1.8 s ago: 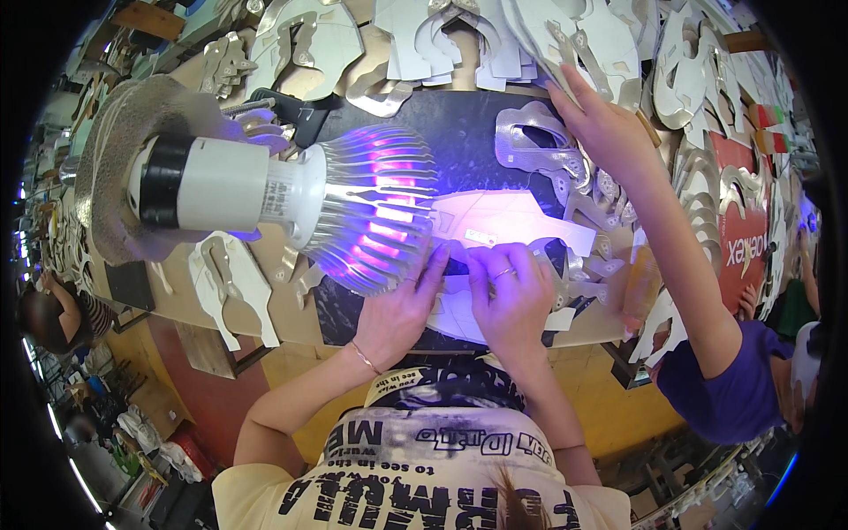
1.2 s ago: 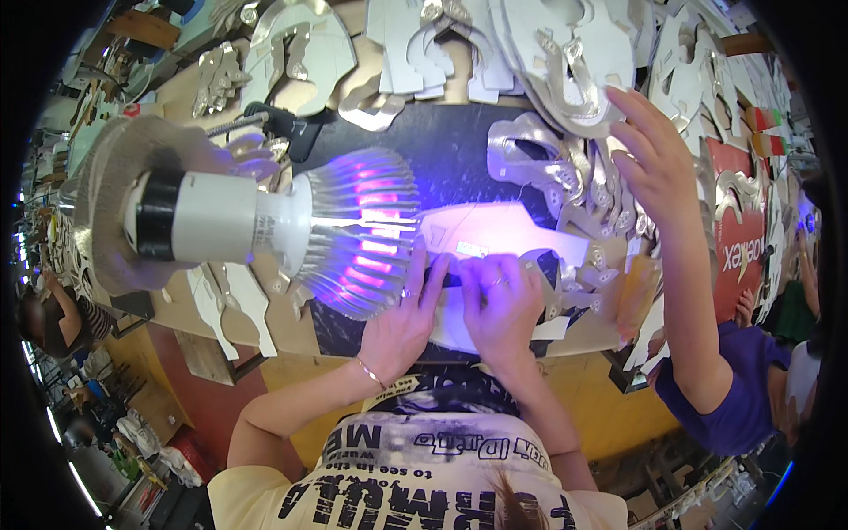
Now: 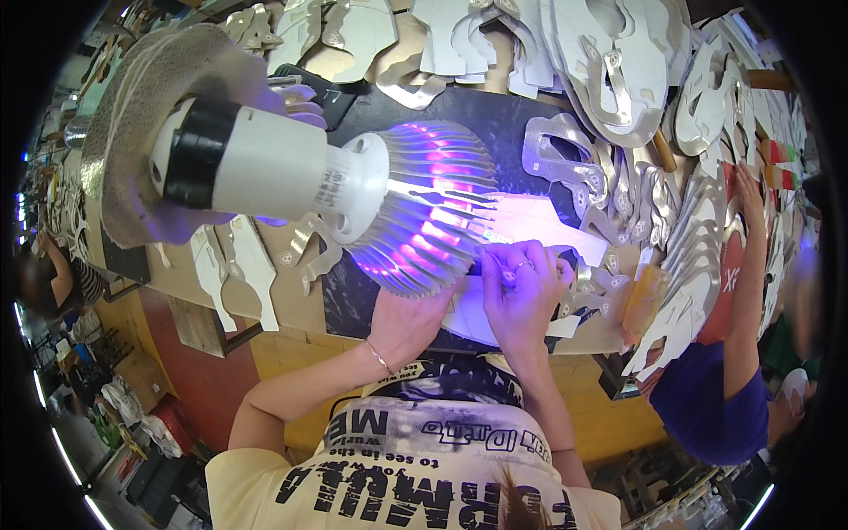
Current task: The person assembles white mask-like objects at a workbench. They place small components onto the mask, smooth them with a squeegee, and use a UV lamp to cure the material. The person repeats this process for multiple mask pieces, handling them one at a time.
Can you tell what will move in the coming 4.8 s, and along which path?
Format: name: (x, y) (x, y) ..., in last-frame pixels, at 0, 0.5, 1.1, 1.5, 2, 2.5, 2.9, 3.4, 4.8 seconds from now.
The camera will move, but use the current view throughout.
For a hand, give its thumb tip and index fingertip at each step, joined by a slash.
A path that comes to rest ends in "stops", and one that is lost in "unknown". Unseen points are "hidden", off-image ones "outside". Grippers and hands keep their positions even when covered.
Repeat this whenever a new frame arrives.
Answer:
white shoe upper with silver edge: (517, 223) (503, 230) (489, 234) (488, 232) (480, 234) (481, 231) (478, 231) (473, 242) (458, 239)
silver U-shaped eyelet trim: hidden (487, 257) (505, 260) (515, 262) (509, 263) (512, 267) (496, 264) (482, 251) (482, 251)
wooden-handled hammer: (662, 150) (662, 150) (662, 150) (662, 150) (662, 150) (662, 150) (662, 150) (662, 150) (512, 250)
left hand: (437, 291)/(465, 249) (429, 289)/(468, 248) (439, 291)/(487, 253) (445, 297)/(493, 255) (437, 297)/(484, 256) (446, 292)/(491, 252) (447, 283)/(480, 245) (461, 344)/(484, 307) (451, 293)/(445, 246)
right hand: (486, 259)/(492, 253) (505, 274)/(517, 256) (509, 267)/(536, 253) (508, 274)/(523, 265) (508, 280)/(516, 251) (511, 277)/(524, 247) (481, 288)/(501, 252) (673, 285)/(678, 281) (537, 260)/(532, 227)

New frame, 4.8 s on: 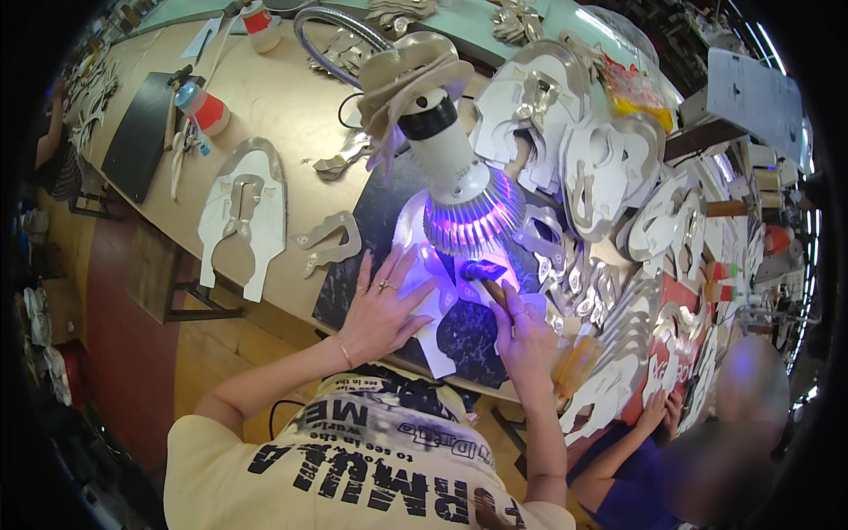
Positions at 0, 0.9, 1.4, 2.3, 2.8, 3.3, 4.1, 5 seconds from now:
white shoe upper with silver edge: (444, 278) (460, 286) (459, 288) (456, 284) (460, 283) (458, 284) (533, 107) (527, 111)
silver U-shaped eyelet trim: (472, 281) (472, 281) hidden hidden (470, 273) (465, 277) (537, 102) (533, 101)
wooden-handled hammer: (493, 286) (520, 290) (480, 307) (508, 298) (545, 243) (520, 236) (615, 75) (608, 210)
left hand: (426, 319)/(435, 279) (421, 308)/(437, 276) (410, 343)/(429, 316) (501, 450)/(517, 451) unknown
right hand: (502, 308)/(507, 280) (522, 313)/(532, 293) (485, 333)/(496, 303) (506, 315)/(514, 295) (510, 268)/(531, 268) (501, 260)/(517, 256) (576, 80)/(588, 86) (586, 225)/(584, 227)

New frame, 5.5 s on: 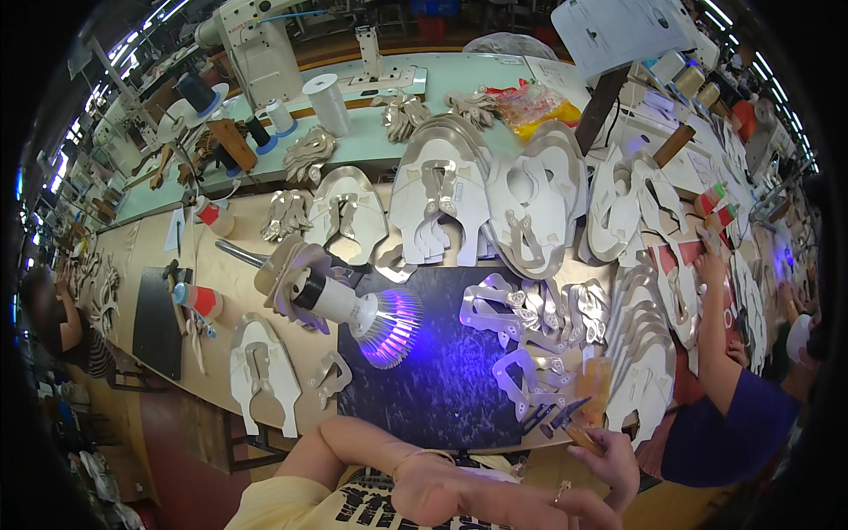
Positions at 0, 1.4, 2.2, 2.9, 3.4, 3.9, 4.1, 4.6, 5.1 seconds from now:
wooden-handled hammer: (578, 432) (260, 368) (266, 313) (258, 317) (264, 314) hidden hidden hidden (295, 317)
small stack of white shoe uppers: (611, 209) (611, 209) (611, 209) (611, 209) (611, 209) (611, 209) (613, 202) (669, 229) (505, 426)
left hand: (414, 465)/outside (244, 343)/(260, 341) (279, 313)/(265, 300) (273, 313)/(261, 303) (278, 308)/(270, 301) (282, 274)/(274, 266) (279, 272)/(270, 265) (301, 355)/(271, 346) (473, 435)/(478, 396)
right hand: (570, 452)/(580, 438) (521, 337)/(533, 311) (516, 283)/(523, 270) (552, 254)/(556, 256) (534, 249)/(551, 246) (565, 235)/(581, 235) (577, 244)/(590, 242) (695, 242)/(680, 249) (554, 434)/(564, 418)

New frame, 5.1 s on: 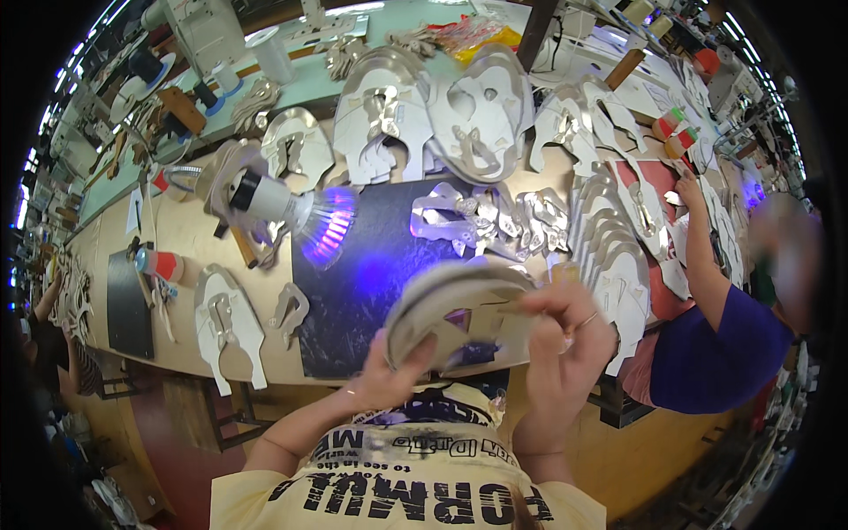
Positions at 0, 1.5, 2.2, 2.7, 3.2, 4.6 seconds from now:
small stack of white shoe uppers: (464, 315) (403, 310) (405, 325) (406, 333) (437, 101) (407, 113)
white shoe upper with silver edge: hidden (433, 390) (392, 250) (402, 256) (387, 322) (364, 312)
left hand: (437, 346)/(437, 303) (361, 284)/(385, 279) (390, 356)/(364, 311) (357, 330)/(338, 307) (350, 313)/(334, 289) (461, 280)/(471, 272)
right hand: (518, 312)/(530, 302) (475, 360)/(473, 349) (442, 319)/(431, 291) (440, 298)/(440, 274) (484, 56)/(482, 49) (506, 304)/(508, 281)

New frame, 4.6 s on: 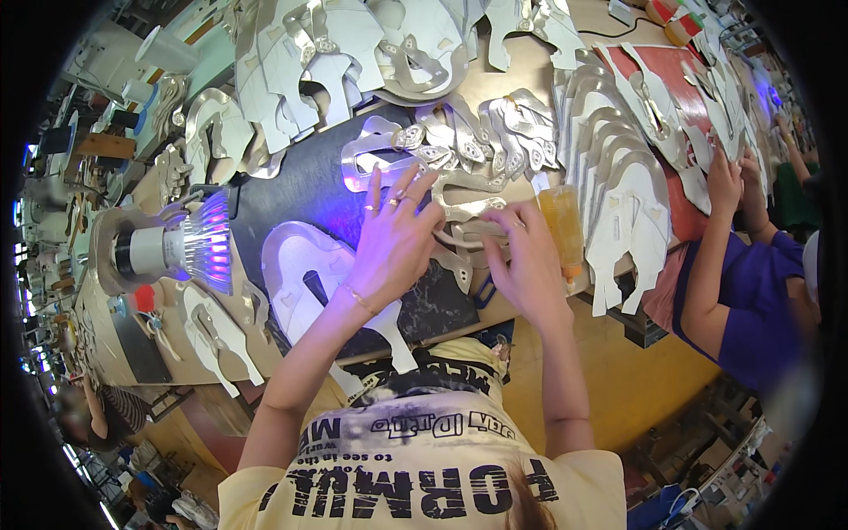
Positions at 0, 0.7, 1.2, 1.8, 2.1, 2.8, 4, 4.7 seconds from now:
white shoe upper with silver edge: (325, 291) (325, 291) (325, 291) (334, 287) (333, 287) (333, 287) (349, 278) (345, 280)
rubber-banded bundle of small trim pieces: (470, 219) (629, 262) (382, 311) (310, 348) (326, 371) (331, 393) (333, 351) (340, 351)
amber glue squeeze bottle: (562, 228) (562, 228) (562, 228) (562, 228) (562, 228) (562, 228) (476, 266) (357, 301)
left hand: (425, 229)/(435, 217) (465, 225)/(478, 197) (377, 328)/(363, 284) (340, 380)/(339, 379) (351, 399)/(355, 411) (333, 432)/(322, 450) (329, 361)/(317, 300) (334, 358)/(321, 301)
right hand: (487, 248)/(484, 220) (656, 249)/(637, 229) (389, 322)/(382, 304) (404, 258)/(412, 234) (548, 215)/(577, 183) (366, 374)/(357, 364) (468, 266)/(500, 200) (351, 297)/(369, 265)

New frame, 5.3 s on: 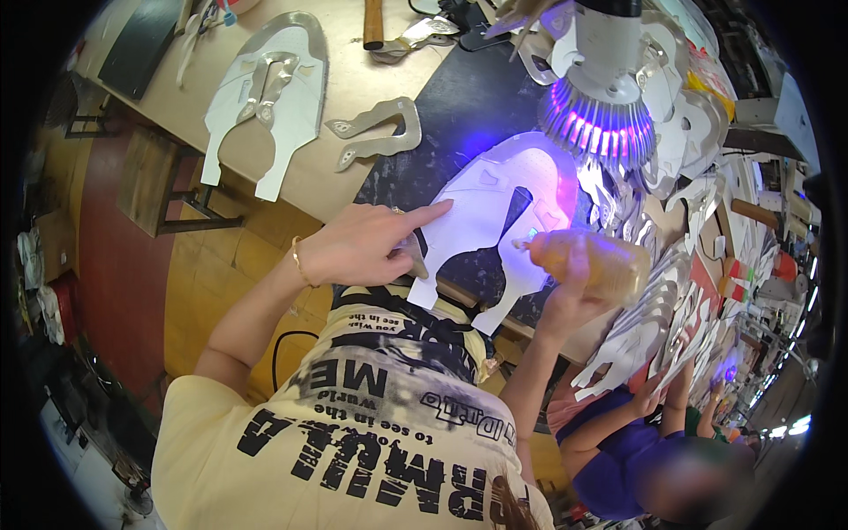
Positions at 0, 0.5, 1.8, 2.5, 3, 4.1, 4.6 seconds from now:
rubber-banded bundle of small trim pieces: (415, 254) (411, 255) (412, 258) (414, 252) (413, 253) (413, 253) (415, 282)
amber glue squeeze bottle: (590, 264) (562, 261) (589, 240) (595, 224) (582, 204) (565, 220) (605, 327)
left hand: (398, 255)/(445, 199) (397, 254)/(441, 200) (392, 253)/(443, 200) (393, 254)/(446, 201) (393, 255)/(447, 201) (391, 255)/(442, 204) (417, 300)/(438, 294)
right hand: (570, 243)/(600, 243) (530, 243)/(561, 236) (561, 218)/(584, 216) (571, 203)/(593, 205) (539, 186)/(574, 185) (531, 211)/(562, 204) (607, 319)/(626, 333)

